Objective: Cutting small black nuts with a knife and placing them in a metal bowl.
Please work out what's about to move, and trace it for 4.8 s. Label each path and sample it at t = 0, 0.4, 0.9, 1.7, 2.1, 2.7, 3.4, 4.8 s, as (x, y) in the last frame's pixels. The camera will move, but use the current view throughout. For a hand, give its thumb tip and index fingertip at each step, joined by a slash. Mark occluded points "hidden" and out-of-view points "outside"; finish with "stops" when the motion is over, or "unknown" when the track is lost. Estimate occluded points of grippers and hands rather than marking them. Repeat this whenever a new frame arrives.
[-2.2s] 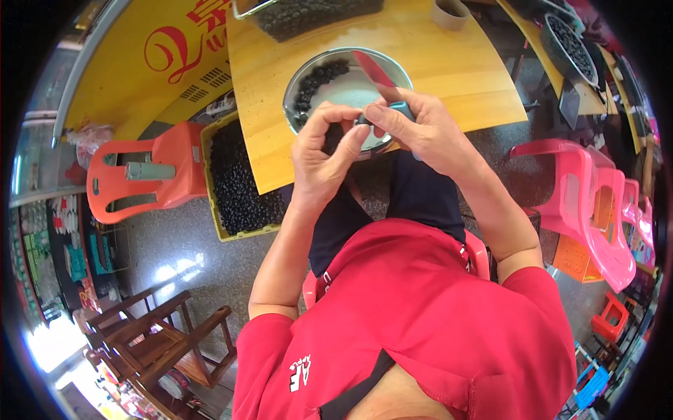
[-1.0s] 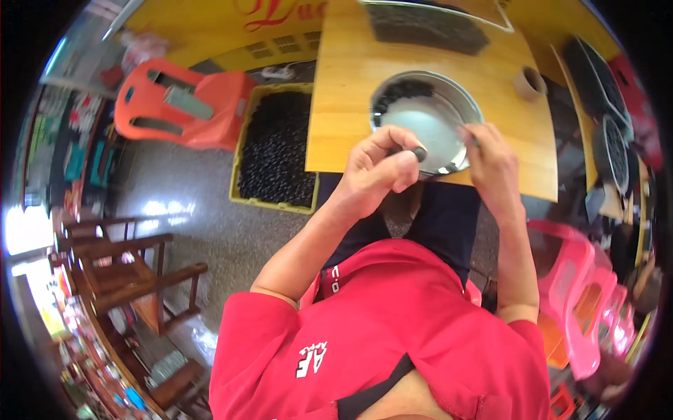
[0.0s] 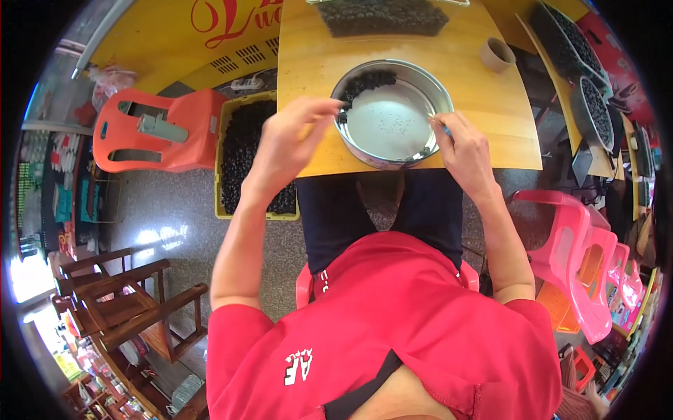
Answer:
knife with blue handle: (444, 127) (429, 122) (450, 119) (449, 109) (436, 110) (421, 119) (442, 113) (447, 112)
small black nut: hidden hidden (395, 104) (413, 110) (405, 111) (407, 111) (409, 116) hidden
left hand: (326, 117)/(332, 107) (354, 111)/(347, 112) (392, 99)/(397, 93) (411, 119)/(411, 105) (404, 120)/(406, 110) (407, 116)/(405, 116) (405, 124)/(409, 110) (395, 126)/(396, 115)
right hand: (438, 125)/(440, 121) (432, 127)/(434, 124) (440, 117)/(442, 113) (429, 108)/(421, 112) (428, 114)/(432, 106) (425, 126)/(430, 119) (424, 116)/(416, 113) (432, 111)/(425, 114)

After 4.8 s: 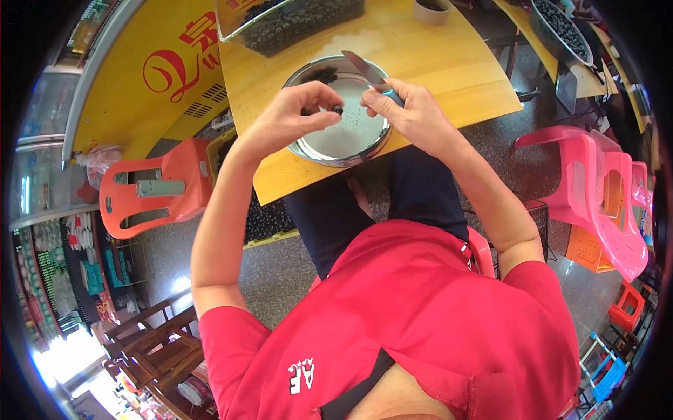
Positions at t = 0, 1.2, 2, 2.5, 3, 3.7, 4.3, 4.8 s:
knife with blue handle: (386, 89) (380, 93) (370, 94) (359, 103) (353, 113) (374, 108) (384, 111) (397, 136)
small black nut: (338, 110) (346, 109) (340, 110) (332, 112) (333, 112) (352, 130) hidden hidden
left hand: (340, 124)/(340, 112) (345, 118)/(341, 105) (341, 119)/(340, 107) (330, 122)/(329, 111) (331, 122)/(329, 117) (350, 139)/(345, 125) (310, 106)/(300, 101) (268, 90)/(262, 89)
right hand: (368, 96)/(368, 100) (358, 96)/(356, 105) (347, 101)/(347, 107) (352, 113)/(358, 108) (356, 117)/(358, 110) (353, 116)/(351, 120) (376, 117)/(382, 111) (387, 155)/(394, 139)

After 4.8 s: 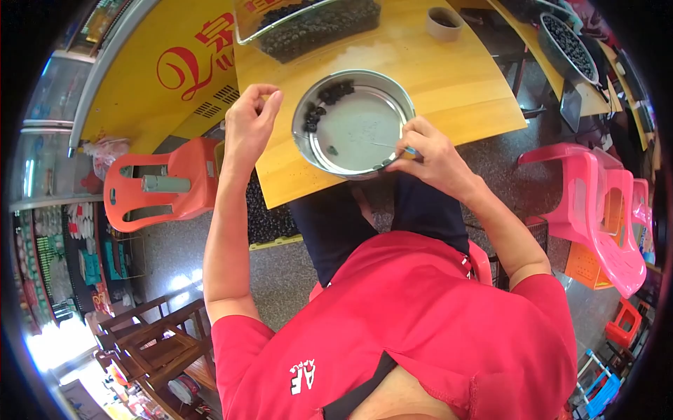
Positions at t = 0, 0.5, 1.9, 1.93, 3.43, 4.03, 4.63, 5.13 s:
knife with blue handle: (405, 149) (405, 136) (396, 105) (396, 105) (373, 114) (362, 120) (372, 104) (370, 112)
small black nut: hidden hidden (360, 113) (360, 114) (346, 120) (345, 116) (339, 118) (345, 126)
left hand: (282, 96)/(277, 95) (282, 96)/(278, 96) (366, 121)/(358, 110) (365, 121)/(357, 110) (341, 128)/(340, 118) (341, 122)/(339, 118) (334, 130)/(334, 118) (344, 136)/(341, 123)
right hand: (395, 167)/(402, 152) (392, 153)/(402, 139) (372, 105)/(368, 114) (372, 104)/(368, 113) (363, 122)/(369, 120) (366, 125)/(371, 119) (363, 113)/(370, 110) (354, 119)/(345, 125)

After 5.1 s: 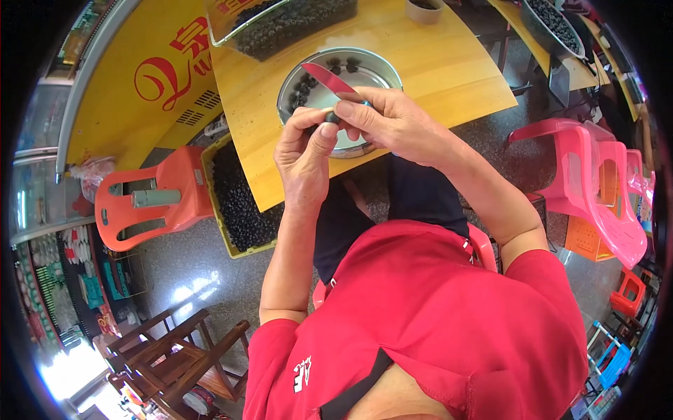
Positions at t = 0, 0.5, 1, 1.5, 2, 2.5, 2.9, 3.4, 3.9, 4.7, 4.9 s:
knife with blue handle: (356, 101) (351, 109) (374, 98) (421, 89) (412, 84) (339, 108) (307, 129) (297, 133) (294, 140) (287, 137) (280, 147)
small black nut: (332, 118) (331, 114) (321, 110) hidden hidden hidden hidden hidden hidden hidden hidden
small black nut: (347, 125) (347, 125) (347, 125) (345, 124) (357, 97) (341, 98) (345, 105) (340, 107) (333, 110) (335, 116) (336, 119)
left hand: (331, 129)/(328, 115) (328, 123)/(322, 113) (320, 121)/(321, 109) (343, 125)/(337, 116) (356, 104)/(355, 97) (348, 107)/(346, 93) (353, 111)/(349, 99) (341, 112)/(344, 102) (338, 115)/(335, 102) (337, 126)/(334, 109) (337, 127)/(338, 113)
right hand: (341, 110)/(331, 117) (355, 117)/(356, 108) (370, 104)/(371, 98) (392, 91)/(396, 85) (370, 91)/(363, 92) (364, 89)/(359, 81) (355, 90)/(352, 86) (358, 89)/(350, 94) (362, 108)/(359, 100) (347, 99)/(342, 108) (346, 101)/(341, 114)

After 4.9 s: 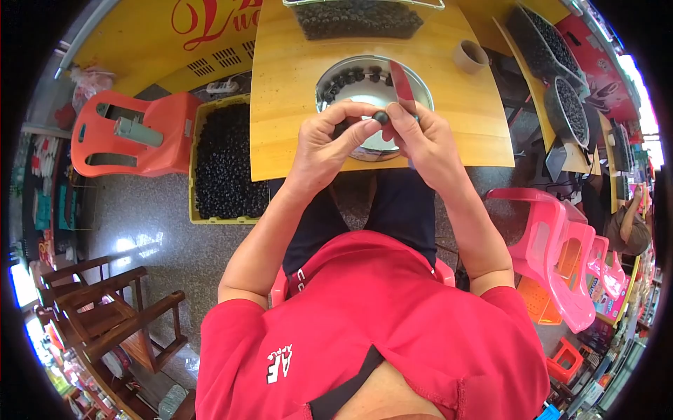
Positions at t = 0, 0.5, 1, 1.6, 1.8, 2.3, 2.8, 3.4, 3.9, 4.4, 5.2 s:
knife with blue handle: (410, 111) (381, 119) (412, 109) (431, 113) (441, 112) (441, 102) stops
round metal bowl: (374, 108) (374, 108) (374, 108) (374, 108) (374, 108) (374, 108) (372, 107) (451, 36) outside outside outside
clear plastic tub of black nuts: (360, 14) (360, 14) (360, 14) (360, 14) (360, 14) (360, 14) (360, 14) (360, 14) (360, 14) outside outside
small black nut: (381, 118) (367, 116) (326, 139) hidden hidden hidden hidden hidden hidden hidden hidden
left hand: (375, 125)/(380, 114) (363, 121)/(365, 106) (315, 144)/(324, 136) (203, 156)/(212, 157) (212, 125)/(209, 120) (283, 75)/(285, 67) (327, 108)/(325, 78) (370, 8)/(373, 1) outside outside outside
right hand: (394, 106)/(380, 116) (388, 126)/(387, 116) (407, 107)/(403, 102) (425, 109)/(422, 107) (431, 109)/(427, 106) (444, 106)/(449, 94) (424, 132)/(426, 125) (510, 56)/(489, 56) outside outside outside

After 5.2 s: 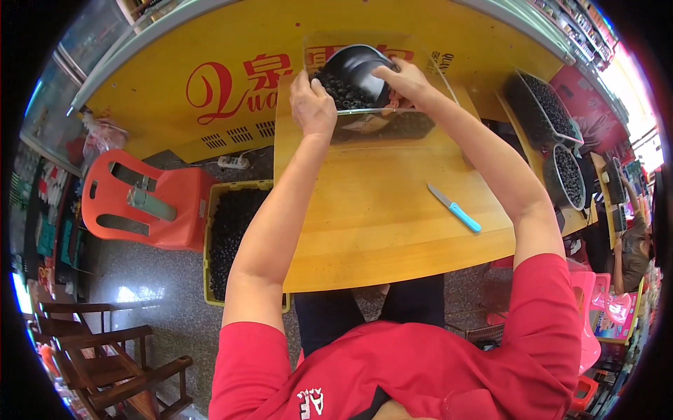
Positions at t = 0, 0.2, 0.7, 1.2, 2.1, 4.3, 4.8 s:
knife with blue handle: (453, 208) (453, 208) (453, 208) (453, 208) (453, 208) (455, 196) (483, 209)
round metal bowl: (356, 84) (359, 87) (386, 66) (432, 77) (389, 211) (382, 213) (382, 213)
clear plastic tub of black nuts: (370, 103) (367, 101) (372, 101) (358, 96) (376, 102) stops
left hand: (312, 79)/(302, 71) (316, 76)/(305, 71) (312, 73)/(305, 73) (311, 70)/(306, 67) (323, 207)/(314, 186) unknown
right hand: (374, 70)/(387, 61) (384, 73)/(387, 84) (417, 66)/(413, 73) (486, 85)/(465, 90) (430, 216)/(418, 213) (455, 197)/(459, 189) (488, 205)/(477, 199)

